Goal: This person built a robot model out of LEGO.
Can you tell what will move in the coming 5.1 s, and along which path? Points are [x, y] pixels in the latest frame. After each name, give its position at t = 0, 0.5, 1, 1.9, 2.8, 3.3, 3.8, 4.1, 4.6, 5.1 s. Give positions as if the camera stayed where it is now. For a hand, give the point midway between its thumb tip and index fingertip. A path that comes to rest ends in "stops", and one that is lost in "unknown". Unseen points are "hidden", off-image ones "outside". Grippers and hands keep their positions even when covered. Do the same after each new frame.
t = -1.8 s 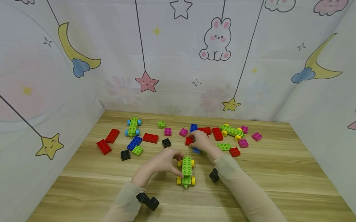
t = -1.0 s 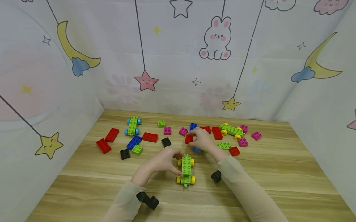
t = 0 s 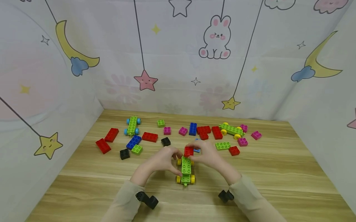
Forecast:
small red square brick: [189, 152] [188, 156] stops
left hand: [180, 165] [180, 165] [180, 165] [180, 165] [180, 165] [180, 166] [180, 165] [182, 158] stops

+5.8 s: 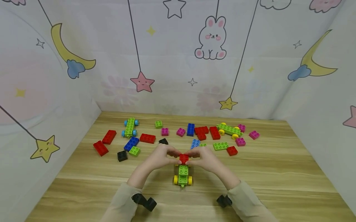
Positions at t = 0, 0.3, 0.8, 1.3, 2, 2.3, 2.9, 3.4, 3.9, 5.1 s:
small red square brick: [184, 159] [184, 159] [184, 159] [184, 159] [184, 159] [184, 159] [183, 159] [171, 159] [161, 160] [156, 159]
yellow-wheeled green chassis with stacked green bricks: [184, 171] [183, 171] [183, 172] [184, 172] [183, 171] [184, 171] [182, 171] [171, 172] [160, 173] [156, 171]
left hand: [179, 157] [179, 157] [179, 157] [179, 158] [179, 157] [180, 158] [179, 158] [168, 159] [158, 160] [156, 157]
right hand: [181, 158] [181, 157] [181, 158] [181, 158] [181, 157] [181, 157] [181, 158] [170, 158] [160, 159] [158, 157]

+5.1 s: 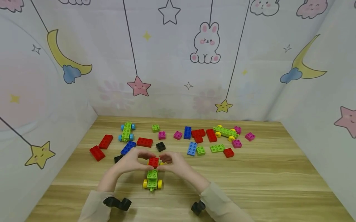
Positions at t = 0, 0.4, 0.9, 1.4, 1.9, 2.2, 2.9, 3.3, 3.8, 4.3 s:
flat green chassis with yellow wheels: [226, 133] [226, 133] [226, 133] [226, 133] [226, 133] [225, 131] [224, 131] [224, 131] [225, 124] [227, 120]
right hand: [155, 160] [169, 156] [201, 142] [220, 132] [223, 129] [223, 129] [221, 130] [221, 130] [223, 123] [224, 121]

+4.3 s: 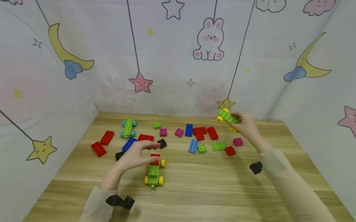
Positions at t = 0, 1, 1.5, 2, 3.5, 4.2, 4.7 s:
flat green chassis with yellow wheels: [229, 118] [211, 148] [207, 159] [206, 165] [206, 171] stops
left hand: [158, 151] [191, 148] [195, 155] [194, 160] [195, 161] [197, 169] [198, 169]
right hand: [226, 119] [208, 149] [203, 160] [202, 165] [204, 163] [204, 165] [203, 166]

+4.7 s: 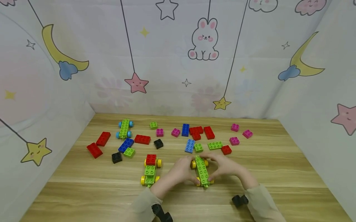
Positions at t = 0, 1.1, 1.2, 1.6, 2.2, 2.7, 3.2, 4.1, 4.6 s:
right hand: [199, 165] [197, 163] [197, 161] [192, 149] [182, 135] [177, 128] [173, 128] [171, 132] [171, 131]

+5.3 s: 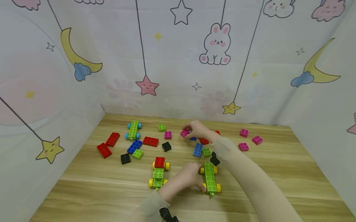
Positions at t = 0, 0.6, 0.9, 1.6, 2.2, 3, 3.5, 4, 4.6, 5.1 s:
small magenta square brick: [185, 133] [193, 133] [199, 137] [207, 152] [212, 163] [210, 169] stops
right hand: [180, 133] [187, 134] [193, 137] [201, 153] [205, 163] [205, 169] stops

